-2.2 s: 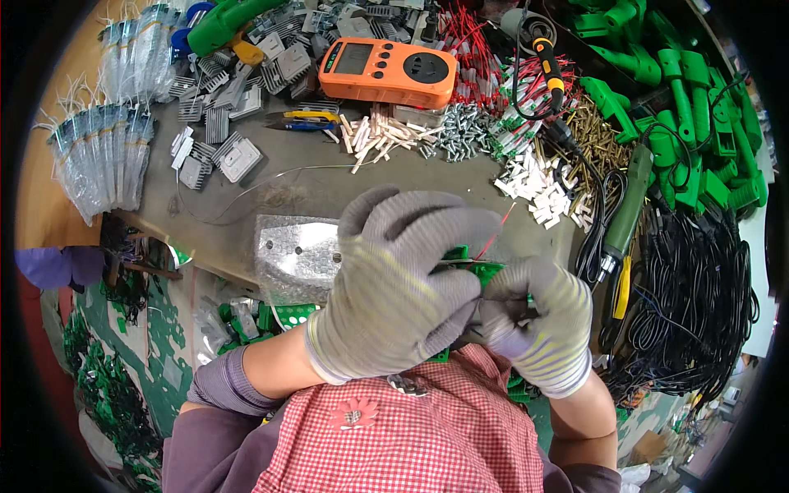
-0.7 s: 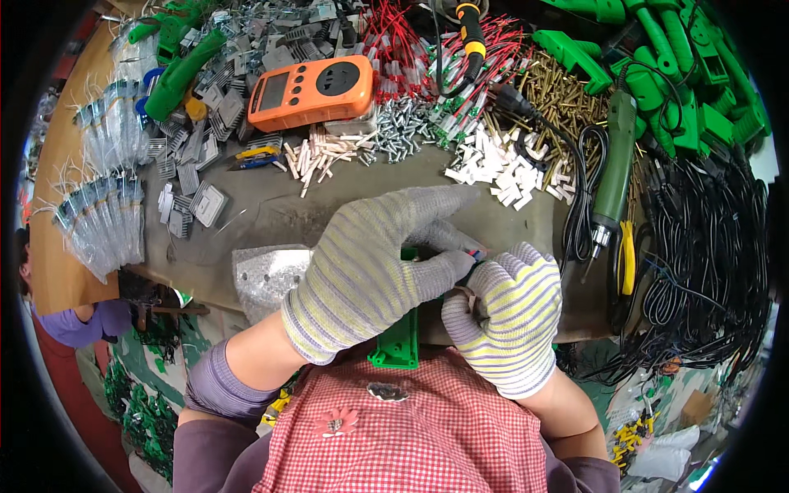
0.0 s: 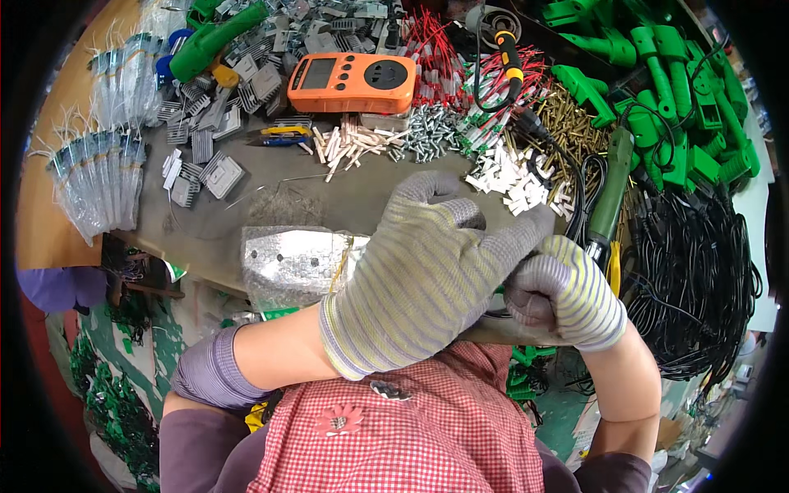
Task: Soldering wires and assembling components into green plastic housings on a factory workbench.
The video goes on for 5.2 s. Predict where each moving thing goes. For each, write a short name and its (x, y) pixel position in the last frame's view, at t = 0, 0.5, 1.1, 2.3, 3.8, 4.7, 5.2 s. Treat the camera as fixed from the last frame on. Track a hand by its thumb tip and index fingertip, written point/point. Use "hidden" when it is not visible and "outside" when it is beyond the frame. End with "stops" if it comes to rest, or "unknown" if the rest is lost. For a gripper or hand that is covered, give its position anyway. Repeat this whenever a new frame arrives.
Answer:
black power cord: (579, 219) (578, 213) (575, 192) stops
black and yellow soldering iron: (510, 58) (510, 58) (510, 58) (650, 199) (604, 240) (562, 226) (619, 202)
thin solder wire: (253, 191) (253, 191) (253, 191) (272, 224) (248, 247) (260, 230) (251, 253)
left hand: (476, 282)/(538, 216) (485, 282)/(533, 202) (483, 283)/(531, 202) (428, 273)/(455, 249) (382, 268)/(387, 247) (387, 243)/(400, 224) (372, 294)/(380, 267)
right hand: (511, 303)/(517, 294) (522, 275)/(523, 302) (514, 274)/(527, 255) (700, 154)/(671, 151) (669, 193)/(632, 197) (639, 198)/(594, 198) (669, 152)/(638, 151)

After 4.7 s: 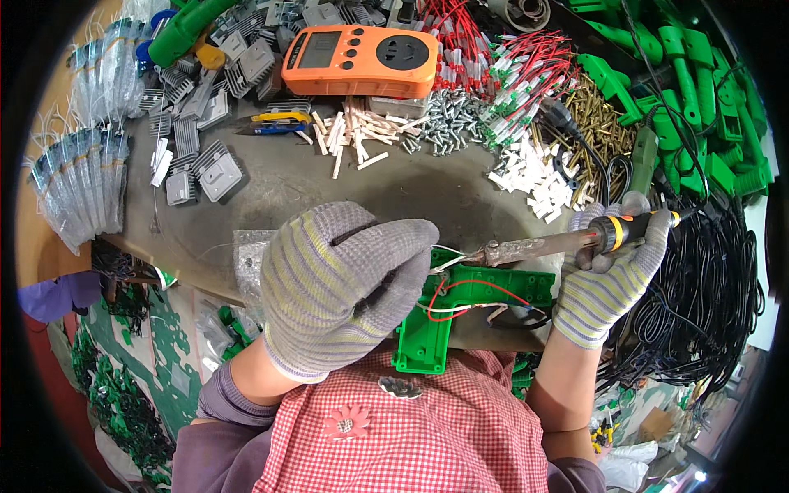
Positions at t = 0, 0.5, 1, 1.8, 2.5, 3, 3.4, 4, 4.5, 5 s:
black power cord: (607, 191) (607, 191) (607, 191) (607, 191) (607, 191) (604, 249) (607, 255) (605, 264) (601, 258) (595, 248)
black and yellow soldering iron: (592, 237) (650, 216) (578, 202) (601, 196) (582, 63) (550, 57) stops
thin solder wire: (253, 244) (245, 270) (267, 265) (254, 228) (247, 203) (252, 208) stops
left hand: (403, 254)/(421, 235) (386, 312)/(398, 288) (416, 294)/(433, 283) (355, 251)/(366, 230) (331, 178)/(335, 165) (328, 181)/(329, 159) (429, 320)/(442, 303) (432, 350)/(450, 336) (431, 345)/(433, 324) (436, 339)/(422, 321)
right hand: (669, 213)/(624, 207) (702, 168)/(670, 161) (626, 121)/(598, 138) (648, 134)/(623, 138) (563, 78)/(573, 37) (470, 311)/(497, 307) (498, 335)/(518, 327) (503, 353)/(522, 333) (491, 356)/(520, 331) (485, 336)/(510, 321)

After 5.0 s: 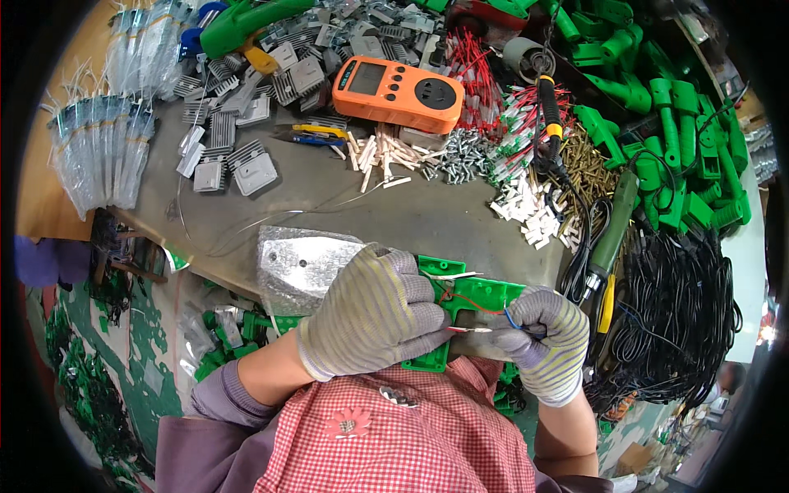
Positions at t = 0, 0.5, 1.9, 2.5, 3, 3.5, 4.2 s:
black power cord: (577, 261) (581, 259) (586, 264) (603, 226) (603, 226) (603, 226) (593, 255)
small white insulating sleeve: hidden hidden hidden (513, 213) (546, 260) (526, 294) (505, 308)
left hand: (437, 341)/(427, 324) (443, 341)/(435, 326) (488, 329)/(494, 294) (477, 318)/(479, 302) (478, 313)/(479, 299) (473, 314)/(476, 296) (489, 316)/(486, 294)
right hand: (483, 336)/(504, 325) (505, 320)/(519, 311) (483, 354)/(502, 318) (523, 217)/(526, 210) (546, 263)/(556, 254) (533, 298)/(535, 287) (517, 299)/(522, 293)

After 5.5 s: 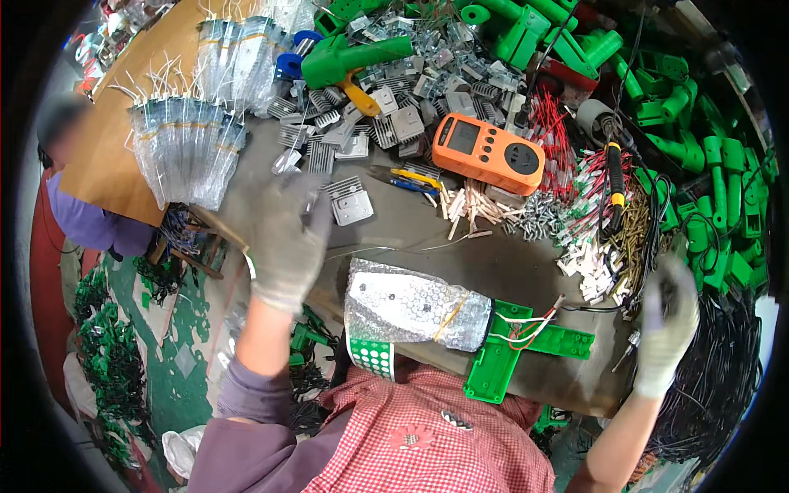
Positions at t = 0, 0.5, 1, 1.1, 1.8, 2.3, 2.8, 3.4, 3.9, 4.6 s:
green plastic housing with bubble-wrapped heating plate: (508, 333) (508, 333) (508, 333) (508, 333) (508, 333) (508, 333) (508, 333) (493, 325) (506, 319) (509, 312)
gray finned block: hidden (316, 189) (399, 243) (493, 330) (517, 349) (530, 359) (484, 378) (460, 376) (458, 369) hidden
left hand: (337, 212)/(330, 181) (309, 214)/(315, 177) (358, 241)/(366, 195) (451, 338)/(449, 269) (510, 383)/(533, 360) (311, 160)/(315, 141) (472, 408)/(497, 350) (450, 401)/(471, 358) (452, 387)/(462, 362) (536, 436)/(593, 372)
right hand: (651, 287)/(661, 261) (536, 383)/(543, 378) (521, 382)/(524, 348) (507, 370)/(494, 336) (525, 367)/(508, 353) (536, 372)/(519, 331) (499, 404)/(515, 379) (478, 404)/(479, 386) (484, 401)/(482, 385) (489, 384)/(493, 350)

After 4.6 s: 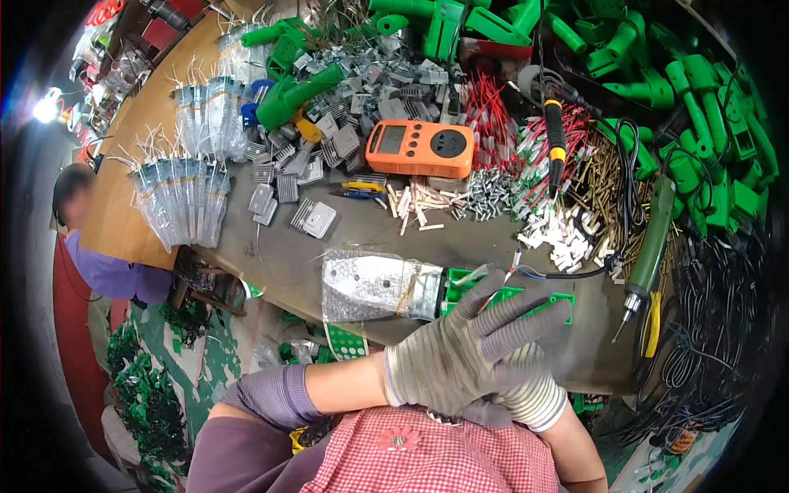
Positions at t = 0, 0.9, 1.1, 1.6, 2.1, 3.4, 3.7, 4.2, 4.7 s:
metal thermostat with probe wire: hidden (464, 238) (489, 347) (472, 364) (492, 415) (589, 346) (575, 355) (565, 354) hidden
left hand: (511, 422)/(563, 346) (406, 211)/(412, 227) (457, 315)/(457, 325) (432, 310)/(444, 312) (385, 321)/(388, 321) (435, 376)/(452, 334) (431, 377)/(451, 337) (400, 334)/(404, 305) (405, 320)/(398, 295)
right hand: (467, 370)/(463, 335) (494, 374)/(518, 341) (462, 376)/(496, 310) (442, 392)/(468, 332) (483, 405)/(470, 391) (586, 338)/(570, 323) (561, 341)/(548, 324) (546, 331)/(540, 318) (517, 341)/(505, 316)

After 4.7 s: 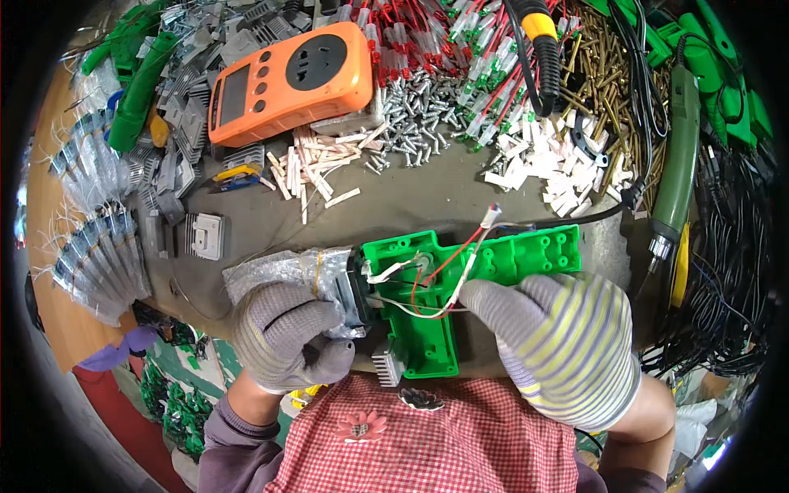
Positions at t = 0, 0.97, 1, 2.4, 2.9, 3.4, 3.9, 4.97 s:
green plastic housing with bubble-wrapped heating plate: (404, 271) (418, 269) (419, 267) (421, 239) (414, 244) (432, 236) stops
metal thermostat with probe wire: hidden hidden hidden (453, 392) (453, 392) (493, 395) (453, 353) (441, 344)
left hand: (348, 341)/(328, 312) (339, 317)/(334, 311) (345, 320)/(337, 311) (425, 353)/(434, 353) (417, 355)/(402, 352) (425, 357)/(420, 350) (433, 347)/(436, 328) (425, 349)/(430, 346)
right hand: (506, 335)/(483, 304) (452, 363)/(427, 318) (451, 364)/(426, 320) (451, 329)/(405, 278) (466, 381)/(490, 323) (481, 411)/(519, 373) (472, 350)/(457, 323) (447, 369)/(443, 352)

